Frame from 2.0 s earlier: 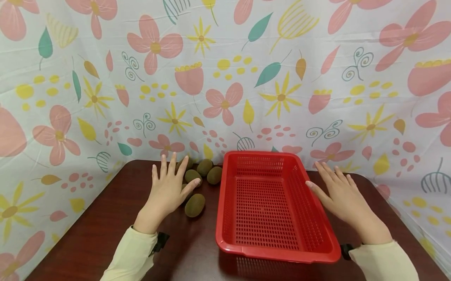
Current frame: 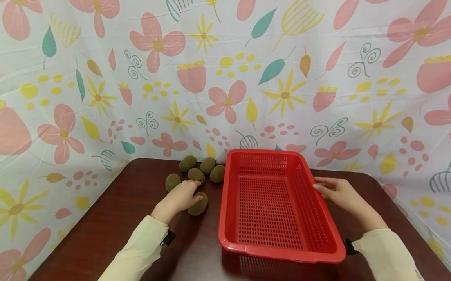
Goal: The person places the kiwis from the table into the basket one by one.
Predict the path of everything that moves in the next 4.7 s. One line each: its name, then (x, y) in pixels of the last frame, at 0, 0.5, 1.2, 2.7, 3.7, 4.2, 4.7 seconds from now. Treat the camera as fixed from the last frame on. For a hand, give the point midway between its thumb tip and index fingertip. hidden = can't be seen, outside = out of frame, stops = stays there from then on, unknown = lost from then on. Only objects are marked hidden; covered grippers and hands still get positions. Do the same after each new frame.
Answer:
brown kiwi: (198, 204) (198, 204) (200, 206) (212, 170) (269, 179) (287, 211) (291, 227)
left hand: (209, 191) (207, 195) (210, 200) (221, 164) (281, 179) (297, 209) (310, 224)

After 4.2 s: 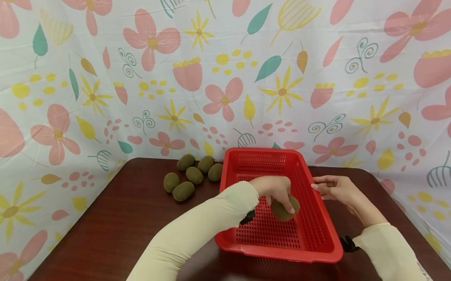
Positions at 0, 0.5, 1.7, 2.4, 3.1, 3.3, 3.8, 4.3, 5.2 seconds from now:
brown kiwi: (285, 208) (289, 224) stops
left hand: (296, 207) (309, 221) (306, 228) (301, 218) (278, 180) (265, 166) (217, 153) (192, 172) (193, 186)

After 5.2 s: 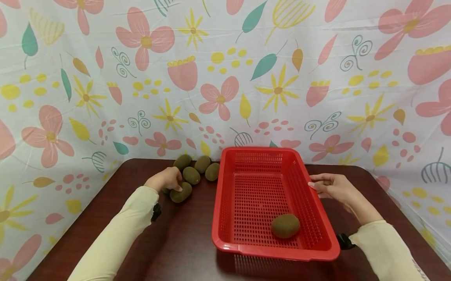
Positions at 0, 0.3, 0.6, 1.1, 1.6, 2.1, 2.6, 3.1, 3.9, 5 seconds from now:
brown kiwi: (180, 192) (181, 193) (183, 194) (183, 194) (182, 193) (185, 183) (198, 168) (229, 158) (270, 173) (284, 204)
left hand: (190, 186) (191, 189) (193, 192) (191, 194) (188, 191) (194, 178) (206, 164) (237, 156) (280, 170) (292, 200)

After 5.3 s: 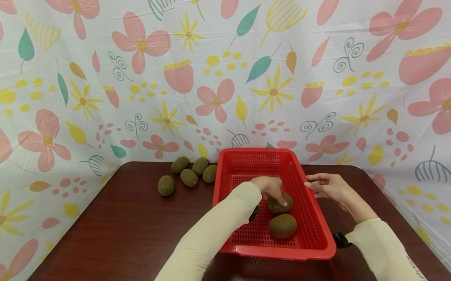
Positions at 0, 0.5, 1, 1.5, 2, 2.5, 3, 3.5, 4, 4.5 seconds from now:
brown kiwi: (166, 186) (166, 186) (166, 186) (166, 186) (166, 186) (166, 186) (165, 186) (166, 186) (168, 186) (172, 179)
left hand: (289, 201) (288, 197) (283, 179) (242, 146) (193, 152) (174, 173) (172, 181) (172, 179) (174, 180) (179, 173)

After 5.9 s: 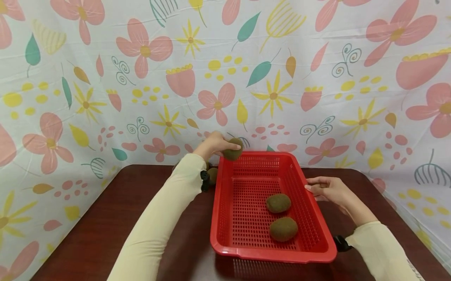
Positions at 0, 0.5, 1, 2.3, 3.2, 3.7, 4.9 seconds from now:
brown kiwi: (233, 149) (252, 156) (261, 168) (266, 187) stops
left hand: (240, 148) (259, 150) (269, 164) (276, 182) (256, 154) (219, 152) (196, 174)

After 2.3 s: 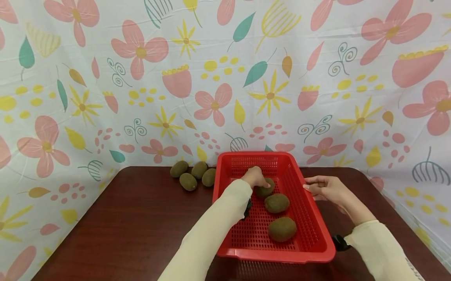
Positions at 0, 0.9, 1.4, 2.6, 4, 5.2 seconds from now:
brown kiwi: (188, 182) (188, 182) (188, 182) (188, 182) (188, 180) (203, 159)
left hand: (274, 182) (253, 154) (217, 153) (194, 175) (190, 173) (208, 155)

